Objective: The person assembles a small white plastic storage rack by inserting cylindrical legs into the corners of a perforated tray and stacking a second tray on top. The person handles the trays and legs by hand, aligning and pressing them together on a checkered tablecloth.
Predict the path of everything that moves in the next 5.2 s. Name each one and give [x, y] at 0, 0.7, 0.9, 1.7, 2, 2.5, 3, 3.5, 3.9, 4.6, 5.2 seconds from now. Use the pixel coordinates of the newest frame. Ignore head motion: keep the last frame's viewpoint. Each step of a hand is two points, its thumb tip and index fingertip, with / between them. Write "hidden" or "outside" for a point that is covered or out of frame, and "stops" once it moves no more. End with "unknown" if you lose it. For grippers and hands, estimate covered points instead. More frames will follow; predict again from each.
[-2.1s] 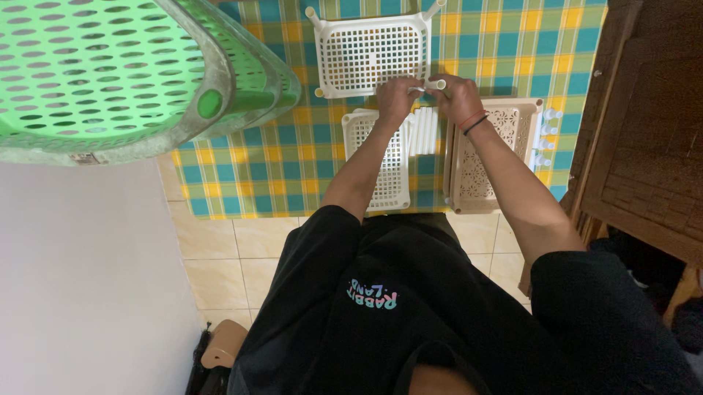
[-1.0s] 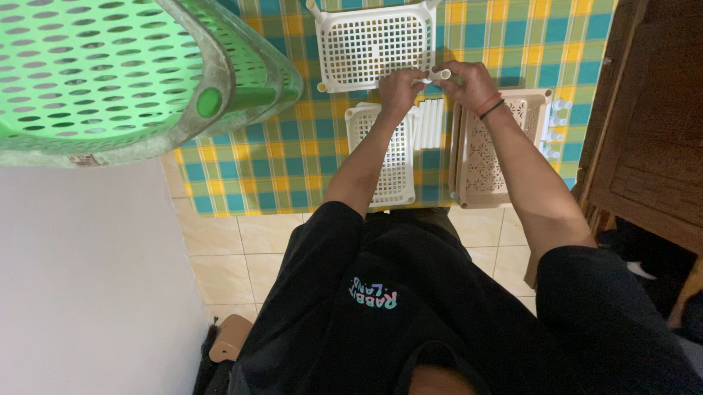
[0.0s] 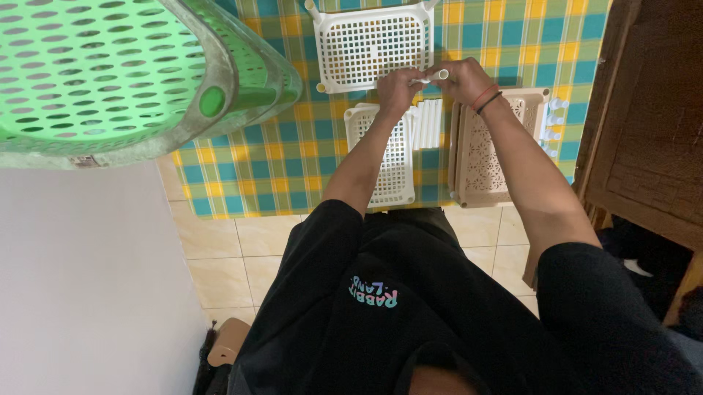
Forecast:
white perforated tray with legs: [375, 50] [374, 49] [374, 50] [374, 50] [376, 48] [371, 51] [365, 56] [370, 89] [379, 114] [410, 143] [407, 161]
white cylindrical leg: [437, 76] [438, 73] [437, 74] [437, 74] [438, 73] [433, 72] [427, 73] [445, 55] [458, 64] [489, 79] [489, 81]
left hand: [425, 84]/[425, 76] [424, 82]/[426, 71] [423, 84]/[425, 73] [423, 83]/[425, 74] [422, 86]/[425, 70] [336, 127]/[328, 113] [327, 94]/[312, 74] [320, 109]/[303, 85] [326, 136]/[305, 108] [366, 180]/[345, 157] [397, 187]/[377, 168]
right hand: [434, 81]/[429, 71] [429, 78]/[435, 67] [434, 85]/[434, 57] [429, 79]/[432, 70] [428, 82]/[437, 60] [423, 122]/[443, 95] [406, 91]/[421, 56] [420, 108]/[438, 80] [436, 127]/[453, 98] [465, 136]/[485, 101] [429, 161]/[427, 134]

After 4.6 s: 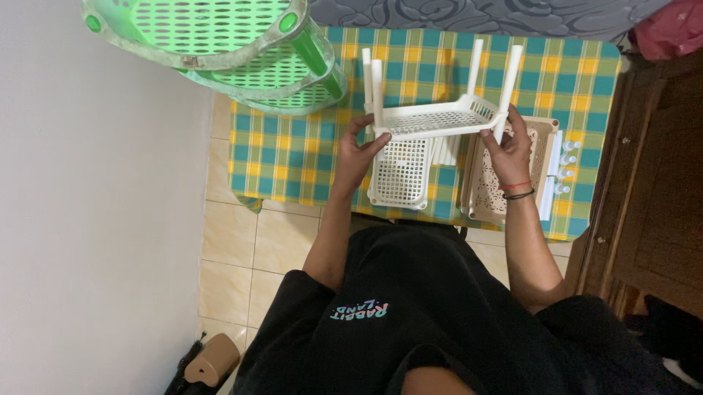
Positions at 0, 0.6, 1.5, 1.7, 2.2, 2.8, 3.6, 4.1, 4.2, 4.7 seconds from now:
white perforated tray with legs: [435, 120] [428, 111] [408, 113] [410, 114] [413, 111] [405, 102] [405, 95] [437, 114] [438, 113] [438, 105]
white cylindrical leg: [510, 79] [506, 55] [472, 53] [477, 52] [478, 51] [468, 48] [461, 48] [521, 60] [530, 62] [541, 61]
left hand: [390, 137]/[378, 118] [416, 127]/[403, 110] [410, 146]/[417, 116] [411, 148]/[414, 115] [412, 144]/[418, 112] [410, 139]/[418, 110] [414, 130]/[423, 104] [402, 142]/[407, 114] [400, 141]/[403, 113] [358, 120]/[362, 74]
right hand: [484, 130]/[505, 102] [447, 119]/[449, 94] [431, 97]/[420, 81] [429, 93]/[418, 79] [431, 92]/[429, 80] [436, 91]/[427, 73] [435, 87]/[441, 66] [506, 83]/[535, 46] [507, 87]/[523, 58] [518, 90]/[528, 67]

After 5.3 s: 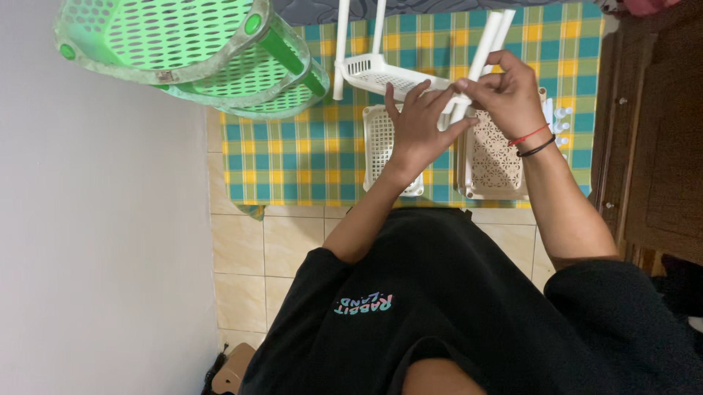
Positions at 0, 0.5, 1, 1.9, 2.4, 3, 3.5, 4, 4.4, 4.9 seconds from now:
white perforated tray with legs: [404, 83] [432, 87] [423, 86] [412, 89] [419, 90] [430, 85] [433, 91] [428, 96] [430, 97] [412, 104]
white cylindrical leg: [482, 53] [467, 59] [449, 57] [366, 46] [364, 45] [367, 47] [353, 48] [337, 49] [376, 54] [367, 58]
left hand: [474, 125]/[450, 89] [470, 130]/[456, 104] [456, 126]/[442, 99] [380, 117]/[381, 85] [417, 115]/[430, 76] [420, 115]/[438, 87] [402, 122]/[404, 99] [368, 120]/[366, 92] [369, 112]/[365, 92] [451, 120]/[460, 95]
right hand: [464, 83]/[476, 70] [464, 74]/[454, 60] [441, 74]/[440, 60] [476, 95]/[470, 61] [459, 100]/[453, 68] [458, 84]/[453, 76] [500, 63]/[513, 33] [501, 91]/[499, 68] [477, 99]/[490, 83] [464, 103]/[478, 90]

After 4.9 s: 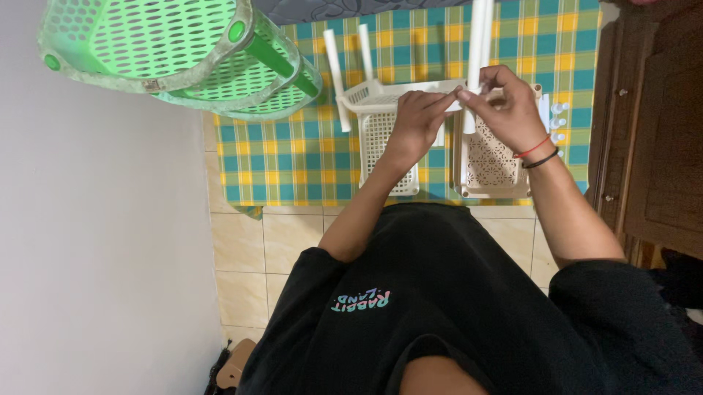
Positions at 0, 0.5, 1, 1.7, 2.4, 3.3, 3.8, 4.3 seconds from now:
white perforated tray with legs: [412, 98] [417, 91] [415, 93] [394, 82] [412, 75] [407, 74] [415, 66] [422, 84]
white cylindrical leg: [366, 52] [384, 29] [380, 34] [348, 22] [417, 0] [466, 6] [493, 9] [520, 67]
left hand: [451, 114]/[460, 89] [453, 127]/[466, 99] [449, 126]/[466, 97] [430, 118]/[444, 94] [403, 135]/[406, 130] [377, 130]/[368, 103] [374, 114]/[367, 90] [368, 108]/[372, 84]
right hand: [464, 97]/[478, 83] [485, 78]/[477, 65] [478, 78]/[480, 67] [480, 85]/[476, 68] [499, 87]/[480, 86] [459, 129]/[460, 89] [460, 90]/[464, 60] [478, 61]/[495, 9]

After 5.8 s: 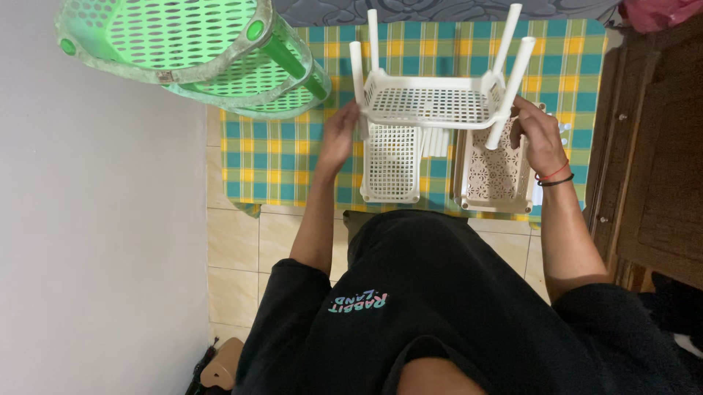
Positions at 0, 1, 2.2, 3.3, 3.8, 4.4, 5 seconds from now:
white perforated tray with legs: [432, 103] [420, 125] [414, 100] [415, 47] [405, 40] [402, 42] [404, 63]
white cylindrical leg: [516, 75] [491, 60] hidden hidden hidden hidden hidden
left hand: [355, 112]/[360, 98] [347, 113]/[350, 97] [352, 92]/[357, 81] [361, 66]/[359, 57] [359, 53]/[361, 43] [350, 46]/[361, 45] [374, 141]/[366, 127]
right hand: [517, 116]/[507, 98] [498, 103]/[503, 96] [475, 135]/[483, 108] [470, 66]/[475, 59] [453, 48]/[451, 35] [448, 45]/[448, 31] [459, 111]/[452, 115]

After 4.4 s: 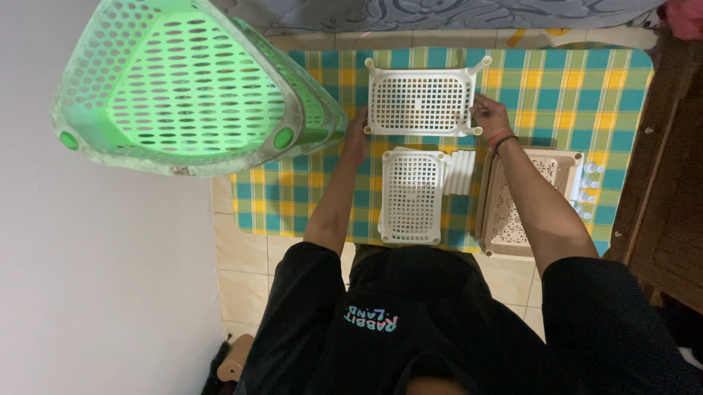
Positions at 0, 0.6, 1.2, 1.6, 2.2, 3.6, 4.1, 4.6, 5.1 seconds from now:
white perforated tray with legs: [418, 103] [419, 126] stops
white perforated tray without legs: [412, 196] [412, 199] [421, 207] [434, 201] [438, 177] [449, 195] [454, 200] [424, 204] [414, 206]
left hand: [363, 107]/[374, 101] [391, 199]/[382, 182] [395, 218]/[392, 200] [399, 227]/[384, 198] [405, 233]/[378, 199] [414, 253]/[381, 221] [422, 262]/[393, 242] [424, 261]/[415, 246] [393, 267]/[364, 241]
right hand: [467, 104]/[467, 88] [480, 177]/[472, 179] [438, 243]/[447, 227] [471, 240]/[481, 223] [468, 257]/[503, 232] [500, 250]/[527, 215] [507, 245]/[531, 211] [415, 286]/[435, 258] [426, 272]/[441, 248]

